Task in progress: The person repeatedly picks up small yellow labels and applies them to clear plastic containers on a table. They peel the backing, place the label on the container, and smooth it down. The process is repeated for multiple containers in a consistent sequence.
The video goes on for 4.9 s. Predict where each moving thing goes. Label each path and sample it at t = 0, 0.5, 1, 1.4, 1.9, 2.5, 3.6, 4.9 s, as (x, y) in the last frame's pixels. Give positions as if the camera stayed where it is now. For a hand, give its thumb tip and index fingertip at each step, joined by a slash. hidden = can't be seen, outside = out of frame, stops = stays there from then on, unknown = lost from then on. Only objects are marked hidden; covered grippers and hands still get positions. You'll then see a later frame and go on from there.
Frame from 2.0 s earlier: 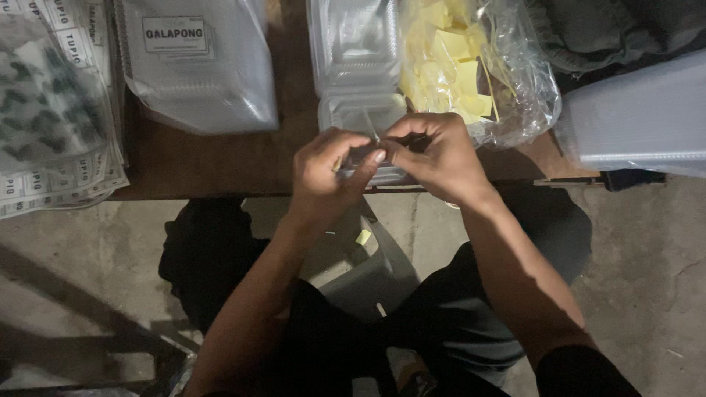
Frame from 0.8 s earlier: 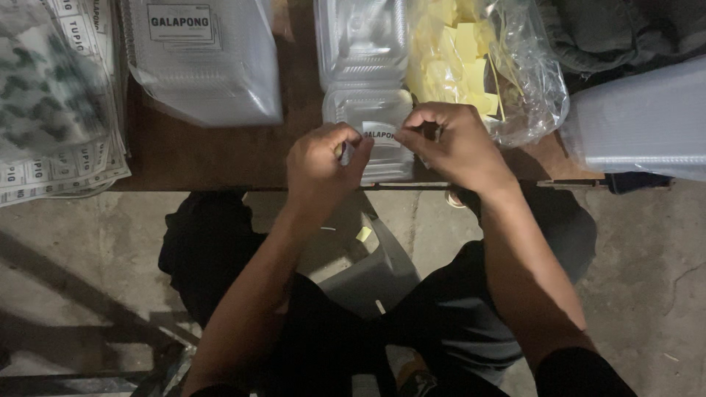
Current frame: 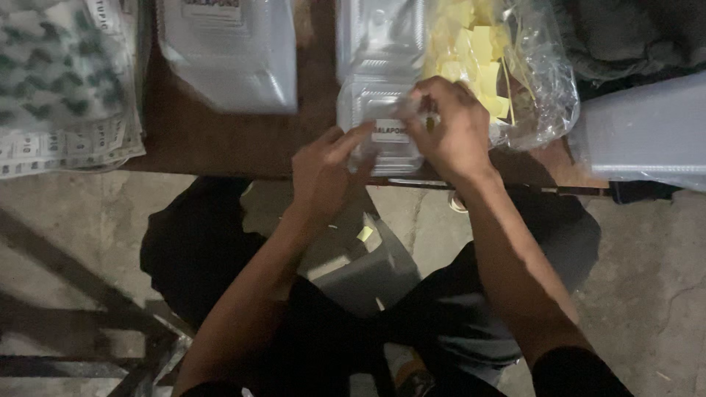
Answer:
clear plastic clamshell container: (381, 79) (377, 75) (286, 17) outside stops
white GALAPONG label: (389, 130) (388, 114) (277, 5) (210, 5) stops
white GALAPONG label: hidden hidden hidden hidden hidden (394, 142) (384, 120) (398, 111)
bunch of yellow-backed white labels: hidden hidden hidden (328, 148) (366, 153) (386, 148) (354, 136) (367, 127)
left hand: (381, 151)/(374, 119) (366, 176)/(343, 111) (340, 150)/(314, 107) (323, 171)/(349, 133) (370, 136)/(391, 123) (389, 139)/(396, 136) (387, 130)/(380, 124) (354, 123)/(367, 112)
right hand: (401, 105)/(412, 89) (386, 144)/(370, 94) (261, 85)/outside (253, 61)/(249, 15) (370, 191)/(366, 128) (389, 175)/(397, 111) (402, 136)/(404, 127) (416, 127)/(417, 128)

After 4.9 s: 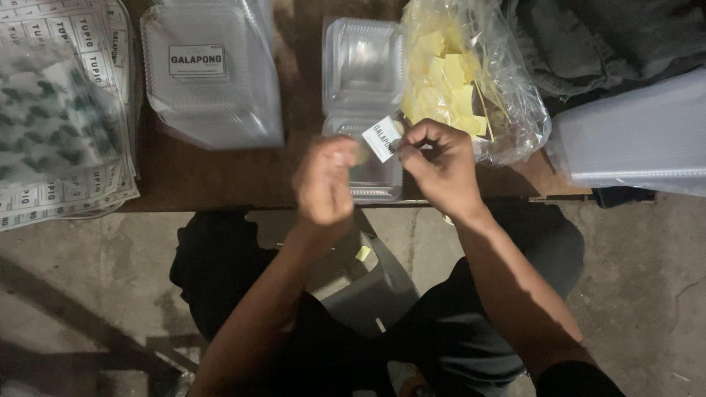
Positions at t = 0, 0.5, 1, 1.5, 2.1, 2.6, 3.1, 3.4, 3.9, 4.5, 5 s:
clear plastic clamshell container: (363, 111) (363, 111) (363, 111) (363, 111) (363, 111) (364, 107) (370, 106) (309, 78) (200, 47) stops
white GALAPONG label: (383, 138) (381, 134) (380, 154) (377, 160) (369, 161) (368, 157) (387, 143) (292, 71) (198, 53) stops
bunch of yellow-backed white labels: (353, 157) (348, 169) (352, 175) (341, 170) (349, 168) (335, 187) (333, 185) (319, 173) (299, 161) (351, 157) (341, 157)
left hand: (340, 154)/(352, 143) (373, 154)/(373, 152) (375, 166)/(370, 165) (366, 162)/(353, 165) (360, 163)/(347, 160) (361, 205)/(329, 141) (358, 204)/(335, 143) (350, 182)/(325, 141) (308, 143)/(323, 116) (358, 130)/(374, 102) (370, 151)/(371, 147)
right hand: (401, 150)/(403, 151) (407, 155)/(403, 154) (392, 174)/(391, 167) (394, 163)/(399, 165) (387, 161)/(397, 159) (368, 189)/(356, 137) (383, 166)/(384, 100) (281, 136)/(299, 20) (318, 63)/(319, 53) (368, 166)/(374, 157) (390, 161)/(387, 148)

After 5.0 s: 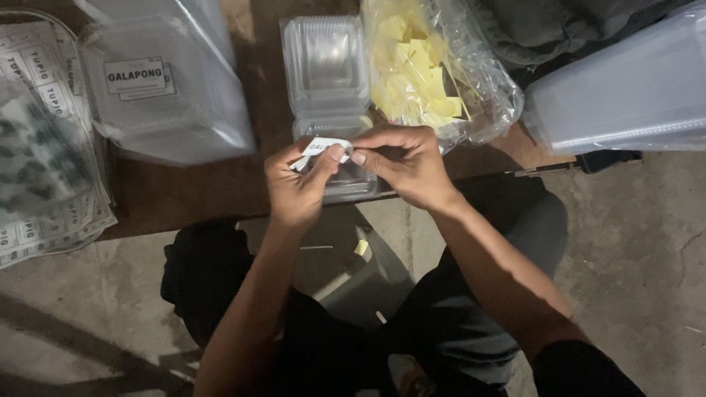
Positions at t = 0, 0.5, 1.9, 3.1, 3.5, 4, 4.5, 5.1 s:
white GALAPONG label: (328, 148) (349, 160) (364, 150) (338, 151) (346, 155) (343, 155) (342, 154) (341, 139)
bunch of yellow-backed white labels: (309, 159) (325, 178) (326, 166) (308, 173) (321, 178) (312, 167) hidden hidden
left hand: (338, 149)/(339, 146) (359, 160)/(362, 156) (359, 157)/(360, 150) (337, 155)/(334, 157) (352, 167)/(342, 163) (334, 158)/(320, 164) (325, 159)/(318, 139) (334, 193)/(301, 135)
right hand: (359, 157)/(354, 145) (366, 154)/(367, 146) (374, 156)/(375, 152) (393, 122)/(418, 92) (360, 164)/(360, 159) (359, 153)/(365, 152) (357, 146)/(379, 134) (335, 162)/(307, 116)

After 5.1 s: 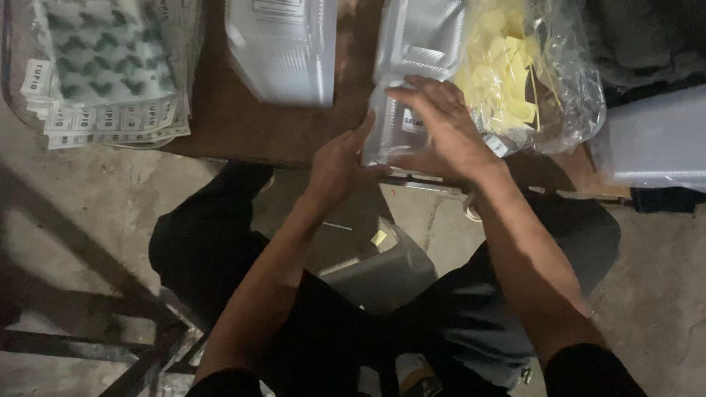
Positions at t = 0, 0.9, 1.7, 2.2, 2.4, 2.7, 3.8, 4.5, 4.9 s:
clear plastic clamshell container: (414, 79) (273, 6) outside stops
white GALAPONG label: (413, 120) hidden outside stops
white GALAPONG label: hidden hidden (400, 128) (403, 122) (415, 140) (411, 128) (426, 112) (423, 110) (426, 132)
bunch of yellow-backed white labels: hidden (336, 127) (376, 109) (383, 129) (396, 146) (385, 134) (393, 140) (390, 135) (397, 141)
left hand: (385, 173)/(371, 110) (347, 130)/(357, 96) (403, 112)/(400, 106) (417, 128)/(415, 127) (426, 138)/(418, 141) (421, 131)/(415, 132) (425, 140)/(423, 123) (415, 130)/(409, 123) (421, 139)/(416, 132)
right hand: (397, 142)/(386, 91) (294, 20)/outside (417, 134)/(418, 128) (431, 132)/(429, 125) (435, 132)/(430, 128) (436, 136)/(436, 129) (437, 138)/(438, 134) (438, 140)/(437, 131) (433, 142)/(431, 134)

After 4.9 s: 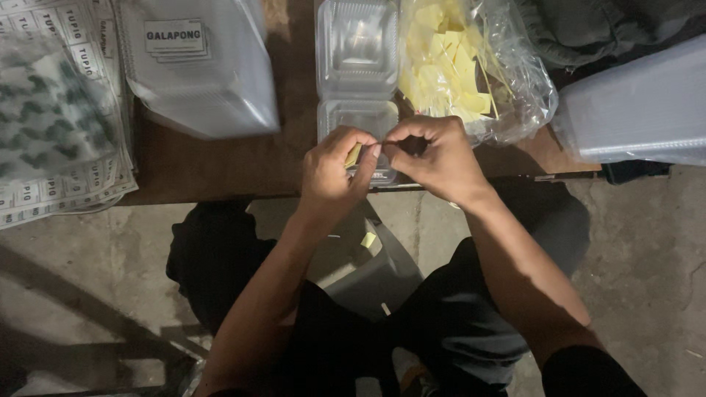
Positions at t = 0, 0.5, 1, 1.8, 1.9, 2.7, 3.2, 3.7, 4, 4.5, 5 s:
stack of open clear plastic containers: (357, 101) (357, 101) (357, 101) (357, 101) (357, 101) (362, 92) (358, 94) (362, 91) (361, 90) (363, 89) (374, 84)
white GALAPONG label: (381, 141) (357, 130) (363, 141) (360, 142) (364, 142) (354, 131) hidden hidden hidden hidden (349, 124)
bunch of yellow-backed white labels: (353, 156) (339, 152) (335, 158) (340, 144) (338, 146) (323, 158) (315, 165) (318, 162) (317, 163) (318, 162) (321, 155)
left hand: (376, 149)/(371, 143) (361, 142)/(358, 137) (365, 157)/(355, 158) (353, 143)/(339, 138) (350, 143)/(347, 124) (353, 187)/(328, 124) (342, 162)/(350, 152) (343, 158)/(352, 148) (344, 158)/(353, 149) (343, 158)/(351, 151) (338, 152)/(339, 154)
right hand: (390, 151)/(387, 142) (487, 67)/(479, 69) (386, 148)/(383, 148) (379, 141)/(392, 136) (382, 133)/(403, 119) (362, 155)/(345, 85) (352, 167)/(343, 107) (352, 162)/(346, 106) (352, 163)/(347, 105) (348, 159)/(346, 104) (369, 166)/(337, 101)

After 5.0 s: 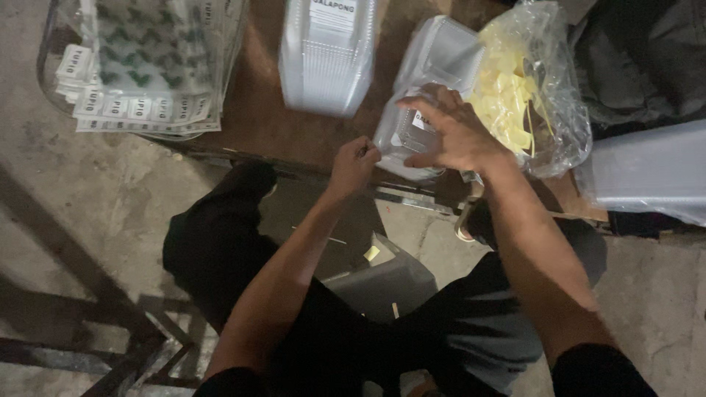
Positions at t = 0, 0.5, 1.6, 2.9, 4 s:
clear plastic clamshell container: (428, 97) (458, 54) outside stops
stack of open clear plastic containers: (426, 101) (430, 85) (416, 85) (406, 90) (406, 90)
white GALAPONG label: (421, 119) hidden outside stops
white GALAPONG label: hidden hidden hidden (416, 121) (422, 138)
bunch of yellow-backed white labels: (363, 151) (364, 148) hidden (393, 135) (400, 146)
left hand: (376, 153)/(376, 156) (378, 150)/(376, 155) (393, 146)/(375, 135) (423, 130)/(428, 128) (428, 146)/(426, 147)
right hand: (412, 168)/(400, 104) (464, 111)/(467, 32) (421, 141)/(429, 101) (457, 134)/(456, 121) (450, 146)/(447, 140)

